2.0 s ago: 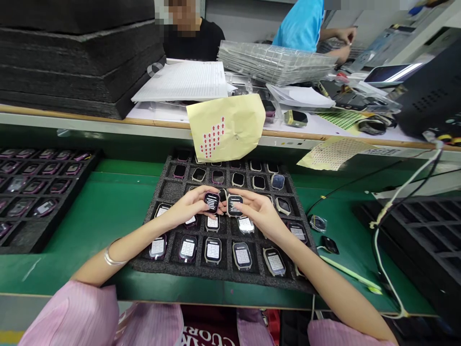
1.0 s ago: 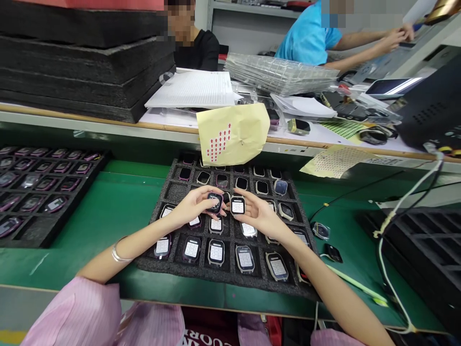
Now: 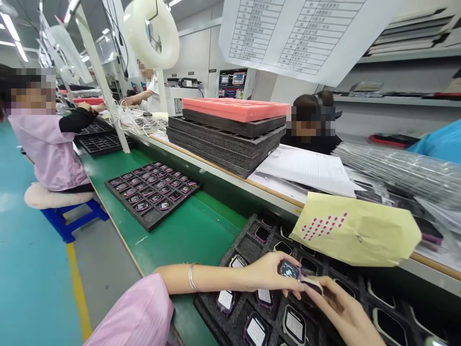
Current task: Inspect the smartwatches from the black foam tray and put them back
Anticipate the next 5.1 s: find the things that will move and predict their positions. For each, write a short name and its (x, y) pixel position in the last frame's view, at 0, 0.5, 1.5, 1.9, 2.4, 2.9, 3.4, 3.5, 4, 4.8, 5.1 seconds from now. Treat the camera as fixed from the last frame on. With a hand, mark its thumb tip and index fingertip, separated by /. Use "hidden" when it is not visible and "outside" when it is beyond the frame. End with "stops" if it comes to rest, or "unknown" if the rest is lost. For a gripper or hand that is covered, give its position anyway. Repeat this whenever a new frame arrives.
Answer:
purple smartwatch: (289, 271) (286, 276) (287, 275) (290, 273) (289, 274) (282, 273) (292, 284) (295, 286) (298, 289) (301, 290) (298, 286)
silver smartwatch: (311, 285) (326, 296) (327, 308) (327, 310) (329, 313) (330, 317) (327, 318) (327, 316) (333, 318) (331, 323) (328, 322)
left hand: (311, 293)/(300, 268) (303, 297)/(300, 275) (296, 289)/(306, 276) (305, 296)/(309, 275) (299, 292)/(305, 274) (289, 286)/(298, 273) (298, 286)/(301, 273) (297, 287)/(303, 273) (296, 296)/(309, 277) (316, 295)/(315, 280) (313, 292)/(313, 277)
right hand: (304, 288)/(303, 286) (337, 299)/(320, 276) (331, 308)/(319, 286) unknown

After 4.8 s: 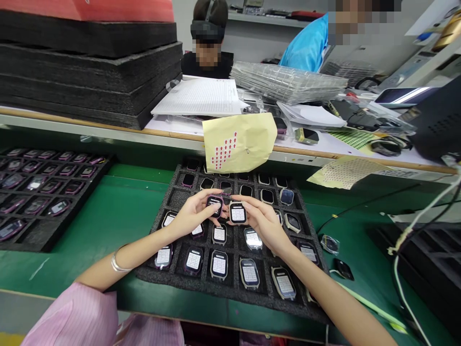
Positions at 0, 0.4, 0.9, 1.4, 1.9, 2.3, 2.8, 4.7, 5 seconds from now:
black foam tray: (233, 231) (233, 231) (233, 231) (235, 225) (226, 272) (227, 259) stops
purple smartwatch: (215, 206) (212, 204) (194, 191) (161, 194) (137, 222) (125, 221) (167, 224) (189, 236) (191, 237)
silver smartwatch: (238, 212) (236, 213) (225, 206) (220, 246) stops
silver smartwatch: hidden hidden (202, 210) (202, 210) (202, 210) (204, 209) (227, 206) (207, 239) (213, 234)
left hand: (222, 205)/(224, 191) (221, 203)/(223, 190) (203, 197)/(201, 177) (164, 186)/(164, 187) (139, 211)/(139, 206) (135, 226)/(137, 204) (179, 233)/(184, 213) (202, 246)/(197, 231) (202, 244)/(200, 234)
right hand: (243, 202)/(232, 196) (240, 203)/(231, 195) (225, 214)/(224, 191) unknown

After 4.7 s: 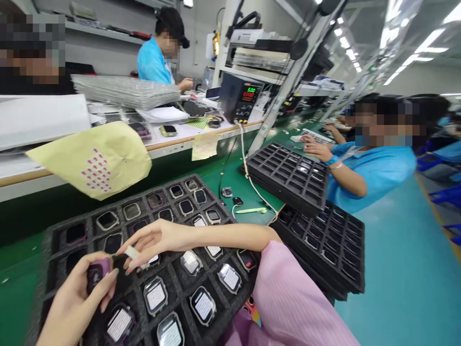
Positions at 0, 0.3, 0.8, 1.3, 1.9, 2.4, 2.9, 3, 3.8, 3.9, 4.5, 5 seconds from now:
purple smartwatch: (98, 274) (100, 273) (93, 273) (99, 264) (97, 266) (95, 268) (84, 273) (82, 273) (49, 269) (52, 264) (72, 257) (82, 267)
silver smartwatch: (128, 258) (134, 248) (139, 248) (144, 240) (145, 241) (142, 242) (137, 247) (131, 250) (99, 273) stops
silver smartwatch: (112, 243) (112, 243) (112, 243) (112, 243) (112, 243) (112, 243) (112, 243) (112, 243) (103, 237) (101, 237) (113, 239) (114, 243)
left hand: (119, 269)/(109, 261) (118, 267)/(112, 260) (109, 270)/(103, 263) (97, 259)/(110, 242) (99, 271)/(108, 241) (100, 267)/(107, 244) (93, 263)/(102, 246) (89, 265)/(100, 246) (61, 267)/(64, 240) (65, 262)/(68, 235) (85, 256)/(83, 233) (98, 265)/(97, 250)
right hand: (137, 268)/(118, 257) (132, 260)/(122, 246) (124, 259)/(114, 245) (133, 236)/(121, 231) (133, 242)/(122, 231) (133, 232)/(120, 232) (128, 236)/(118, 235) (125, 257)/(114, 237) (92, 253)/(93, 247) (83, 259)/(87, 251) (106, 242)/(93, 232) (108, 246)/(94, 237)

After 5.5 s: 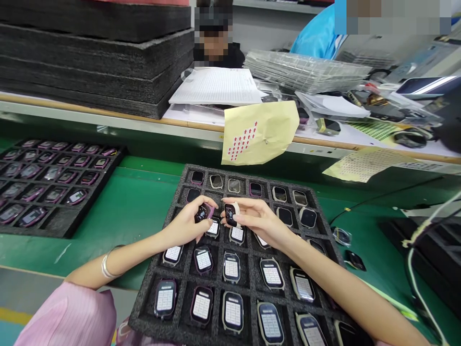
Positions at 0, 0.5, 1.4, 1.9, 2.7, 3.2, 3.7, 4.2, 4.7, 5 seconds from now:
purple smartwatch: (203, 213) (205, 212) (206, 205) (209, 206) (210, 210) (207, 210) (200, 213) (181, 223) stops
silver smartwatch: (231, 213) (228, 213) (229, 212) (234, 208) (236, 211) (232, 212) (214, 200) stops
purple smartwatch: (192, 195) (192, 195) hidden hidden hidden hidden hidden (193, 197) (196, 191) (212, 193)
purple smartwatch: hidden hidden hidden hidden hidden hidden hidden (235, 203) (248, 200) (242, 203)
left hand: (210, 219)/(215, 207) (213, 219)/(216, 208) (215, 216)/(215, 196) (209, 213)/(219, 194) (215, 214)/(221, 198) (216, 210)/(220, 200) (211, 229)/(212, 196) (199, 208)/(192, 200) (206, 193)/(202, 193) (220, 185)/(225, 181)
right hand: (235, 217)/(223, 199) (231, 217)/(221, 201) (234, 209)/(223, 199) (237, 206)/(229, 191) (242, 200)/(230, 193) (239, 200)/(227, 194) (210, 211)/(207, 191) (233, 206)/(234, 201) (247, 196)/(241, 193) (250, 199)/(238, 189)

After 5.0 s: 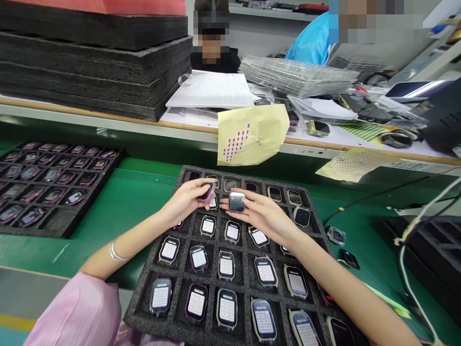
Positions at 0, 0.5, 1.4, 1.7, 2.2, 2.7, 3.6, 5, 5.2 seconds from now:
purple smartwatch: (207, 192) (209, 199) (209, 202) (210, 199) (207, 198) (207, 198) (216, 202) stops
purple smartwatch: (236, 202) (239, 209) (242, 211) (240, 208) (239, 207) (242, 206) (245, 206) (232, 208) (232, 208)
left hand: (214, 184)/(219, 181) (220, 203)/(223, 190) (216, 208)/(224, 192) (218, 205)/(223, 188) (215, 204)/(221, 189) (215, 204)/(221, 191) (216, 209)/(224, 191) (224, 214)/(229, 203) (226, 211)/(228, 196)
right hand: (243, 197)/(232, 188) (244, 211)/(234, 194) (244, 214)/(236, 198) (242, 213)/(236, 199) (241, 209)/(234, 197) (245, 207)/(239, 194) (247, 204)/(239, 188) (245, 210)/(251, 212) (254, 201)/(246, 194)

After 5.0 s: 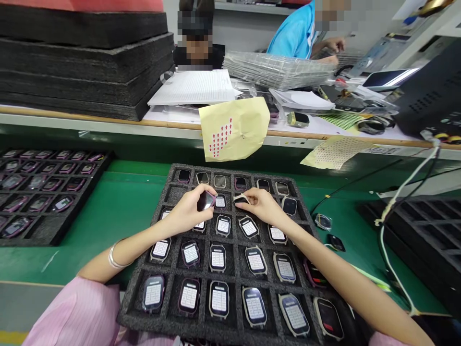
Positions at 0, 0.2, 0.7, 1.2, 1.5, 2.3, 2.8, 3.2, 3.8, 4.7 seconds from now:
silver smartwatch: (241, 200) (241, 192) (239, 202) (238, 205) (238, 203) (238, 204) (240, 209) (238, 207) (237, 208) (236, 215)
left hand: (212, 207)/(216, 196) (214, 204)/(216, 189) (215, 205)/(215, 190) (212, 209)/(218, 197) (212, 209)/(218, 196) (213, 208)/(217, 198) (214, 216)/(220, 205) (218, 210)/(218, 194) (215, 210)/(224, 191) (213, 215)/(220, 202)
right hand: (234, 203)/(240, 204) (240, 192)/(233, 187) (244, 203)/(234, 188) (242, 211)/(233, 193) (241, 209)/(233, 192) (240, 210)/(233, 195) (242, 217)/(236, 201) (241, 213)/(234, 199) (240, 209)/(232, 190) (239, 222)/(232, 205)

